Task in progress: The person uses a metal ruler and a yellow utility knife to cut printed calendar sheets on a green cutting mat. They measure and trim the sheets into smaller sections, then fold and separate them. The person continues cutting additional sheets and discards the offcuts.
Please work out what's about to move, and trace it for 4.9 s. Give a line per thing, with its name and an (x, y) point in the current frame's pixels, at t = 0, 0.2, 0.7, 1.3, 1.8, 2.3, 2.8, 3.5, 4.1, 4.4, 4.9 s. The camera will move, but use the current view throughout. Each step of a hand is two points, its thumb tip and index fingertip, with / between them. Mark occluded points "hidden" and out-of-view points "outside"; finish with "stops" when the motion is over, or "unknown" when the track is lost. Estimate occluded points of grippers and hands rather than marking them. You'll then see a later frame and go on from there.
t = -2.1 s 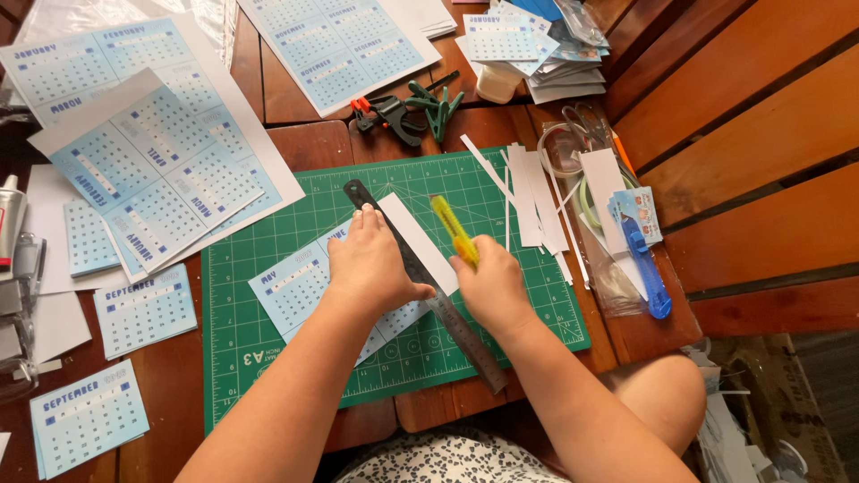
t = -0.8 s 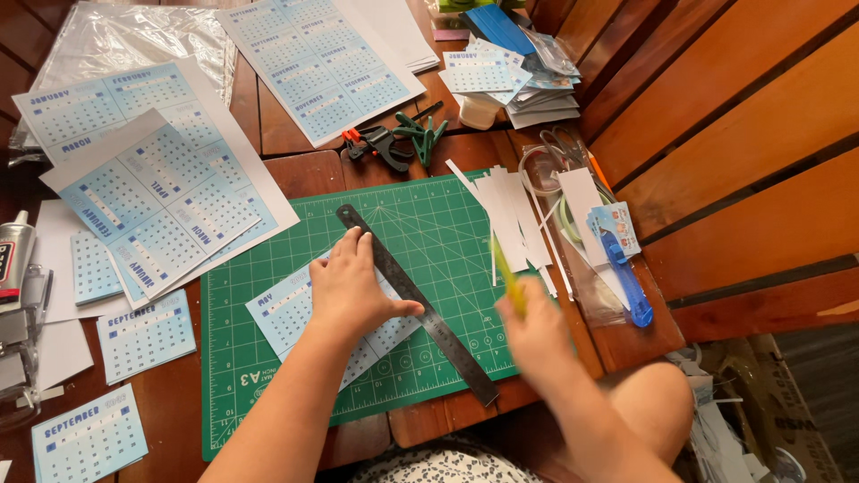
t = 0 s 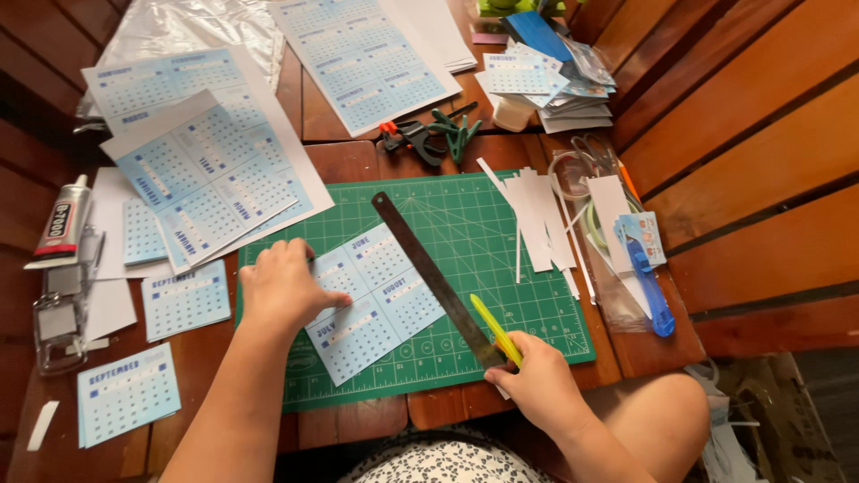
metal ruler: (444, 294) (442, 291) (443, 292) (517, 239) (443, 282) (424, 290) stops
yellow utility knife: (501, 335) (500, 336) (503, 341) (560, 318) (505, 344) (482, 333) (488, 345) (497, 351) (494, 353) stops
blue May/July calendar sheet: (336, 326) (336, 323) (338, 315) (373, 259) (379, 267) (375, 273) stops
left hand: (354, 300)/(310, 257) (354, 300)/(311, 266) (312, 303)/(295, 267) (371, 271)/(349, 212) (380, 281)/(347, 235) (399, 263)/(366, 217) (414, 286)/(375, 230) stops
right hand: (490, 375)/(496, 361) (488, 371)/(494, 365) (496, 365)/(494, 360) (536, 340)/(539, 322) (488, 371)/(483, 347) (468, 357)/(468, 341) (477, 364)/(471, 345) (482, 371)/(479, 360) stops

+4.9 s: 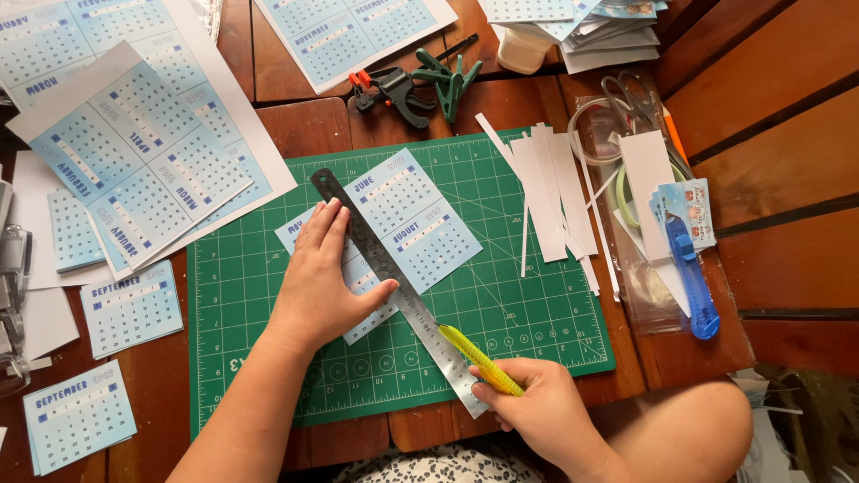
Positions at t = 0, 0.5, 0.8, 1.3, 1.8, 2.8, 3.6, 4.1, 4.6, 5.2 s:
yellow utility knife: (486, 366) (485, 365) (484, 364) (485, 363) (485, 362) (484, 361) (491, 356) (441, 245) (368, 204) (359, 207)
left hand: (392, 286)/(343, 209) (393, 286)/(344, 208) (393, 286)/(344, 209) (393, 286)/(343, 209) (394, 286)/(343, 208) (393, 286)/(342, 208) (403, 287)/(345, 207) (404, 291)/(344, 210) (394, 271)/(349, 207) (360, 241)/(347, 208)
right hand: (473, 389)/(467, 373) (472, 388)/(467, 372) (472, 388)/(467, 371) (473, 388)/(468, 371) (474, 387)/(467, 371) (472, 386)/(467, 370) (470, 389)/(474, 369) (440, 268)/(441, 241) (367, 219)/(362, 187) (360, 220)/(357, 192)

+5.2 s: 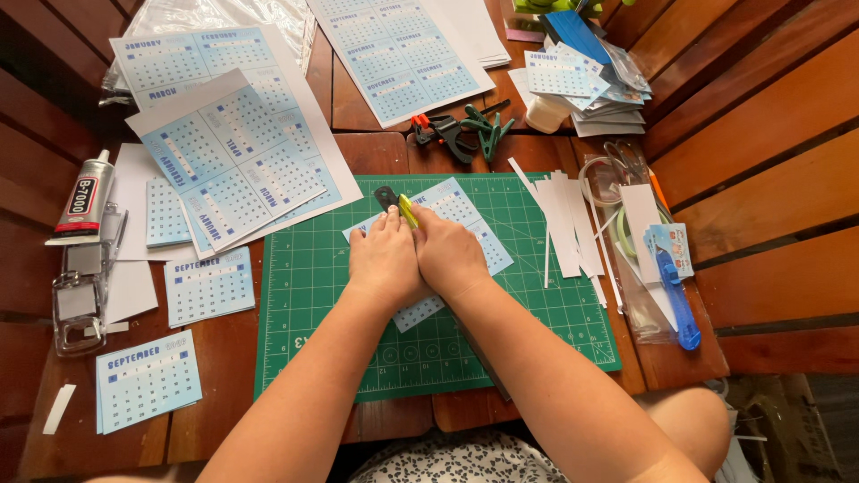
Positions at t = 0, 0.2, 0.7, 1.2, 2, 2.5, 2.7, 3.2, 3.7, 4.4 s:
metal ruler: (446, 295) (446, 295) (445, 293) (444, 292) (446, 292) (445, 292) (443, 292) (444, 292) (449, 295) (457, 263)
yellow utility knife: (413, 220) (412, 219) (418, 228) (434, 251) (459, 289) (472, 311) (477, 320) (503, 332) (579, 328) (587, 342)
left hand: (425, 242)/(409, 218) (425, 241)/(409, 219) (423, 250)/(406, 219) (439, 279)/(402, 220) (452, 292)/(404, 221) (449, 292)/(408, 235) (449, 292)/(409, 236) (449, 293)/(407, 234) (414, 263)/(369, 217) (389, 230)/(379, 216)
right hand: (415, 230)/(412, 208) (416, 230)/(411, 208) (426, 240)/(418, 220) (444, 262)/(433, 240) (473, 308)/(456, 280) (485, 331)/(473, 301) (489, 341)/(478, 308) (503, 347)/(490, 319) (561, 338)/(571, 322) (513, 338)/(505, 337)

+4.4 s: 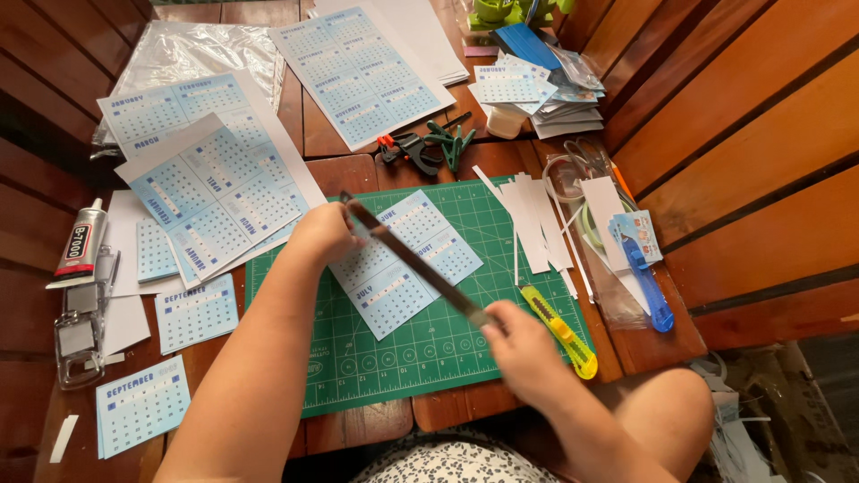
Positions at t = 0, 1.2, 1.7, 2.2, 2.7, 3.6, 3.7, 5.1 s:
metal ruler: (423, 267) (521, 243) stops
blue May/July calendar sheet: (373, 278) (374, 287) (381, 288) (372, 283) (398, 258) (403, 256) (400, 255) (396, 251)
blue June/August calendar sheet: (429, 244) (426, 238) (391, 238) (376, 243) hidden hidden hidden hidden
left hand: (362, 244)/(351, 232) (339, 278)/(327, 250) (331, 268)/(325, 263) (332, 266)/(322, 245) (358, 257)/(332, 223) (362, 257)/(358, 227) (365, 262)/(351, 231) (358, 251)/(351, 229)
right hand: (483, 333)/(476, 333) (455, 275)/(467, 251) (441, 255)/(423, 237) (415, 254)/(412, 214) (428, 262)/(447, 218) (438, 257)/(462, 209) (438, 257)/(457, 211) (435, 252)/(448, 212)

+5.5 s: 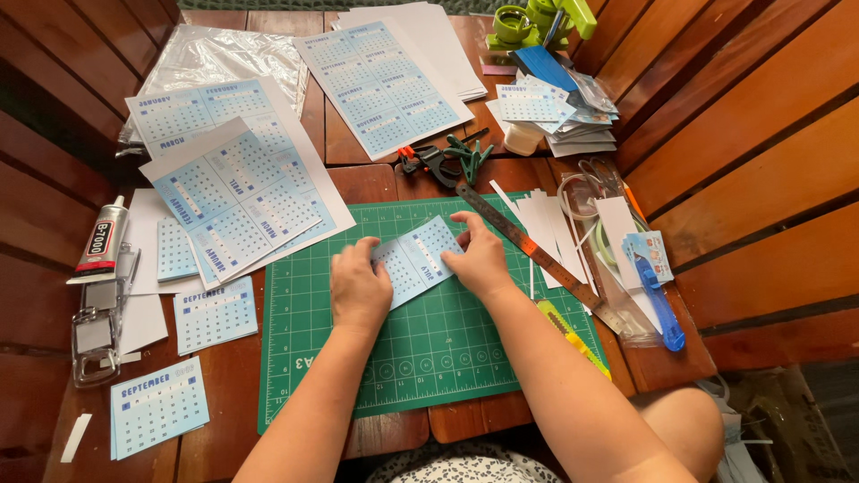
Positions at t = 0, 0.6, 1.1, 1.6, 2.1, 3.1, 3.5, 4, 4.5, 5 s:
metal ruler: (542, 258) (537, 255) (538, 255) (490, 244) (418, 279) stops
left hand: (378, 268)/(375, 243) (398, 275)/(393, 270) (399, 275)/(396, 271) (397, 273)/(396, 267) (401, 275)/(393, 246) (409, 282)/(390, 248) stops
right hand: (444, 256)/(453, 221) (575, 300)/(586, 282) (589, 306)/(590, 292) (519, 328)/(516, 301) (447, 335)/(442, 311) (454, 344)/(446, 324) stops

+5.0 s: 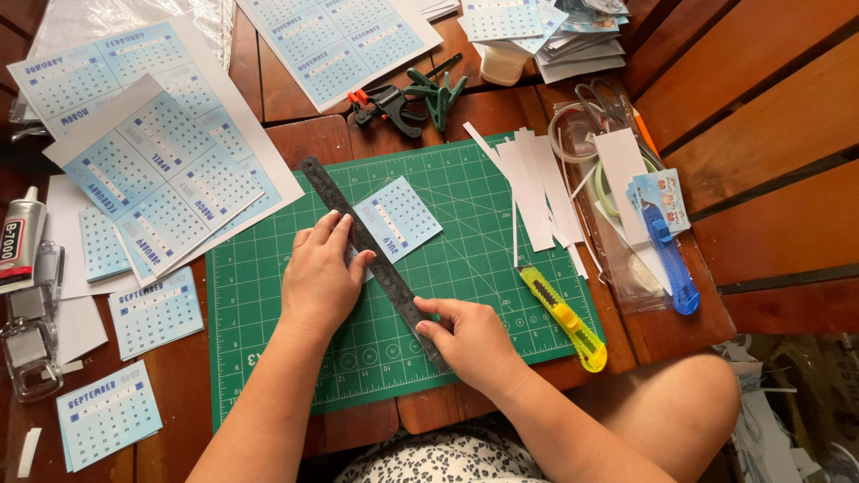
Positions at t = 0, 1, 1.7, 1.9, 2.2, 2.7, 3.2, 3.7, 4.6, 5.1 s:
yellow utility knife: (564, 318) (564, 318) (564, 318) (564, 318) (564, 318) (557, 309) (504, 279) (374, 219) (360, 224) (359, 228)
left hand: (371, 255)/(347, 218) (370, 256)/(346, 219) (370, 256)/(346, 220) (371, 258)/(345, 218) (379, 269)/(346, 218) (382, 270)/(348, 220) (384, 269)/(350, 216) (381, 271)/(347, 218) (376, 249)/(354, 217) (373, 241)/(360, 217)
right hand: (422, 328)/(414, 305) (422, 330)/(413, 308) (423, 328)/(414, 307) (423, 328)/(414, 307) (424, 329)/(415, 308) (532, 314)/(555, 271) (488, 306)/(498, 268) (376, 235)/(372, 203) (369, 240)/(363, 213) (366, 243)/(360, 219)

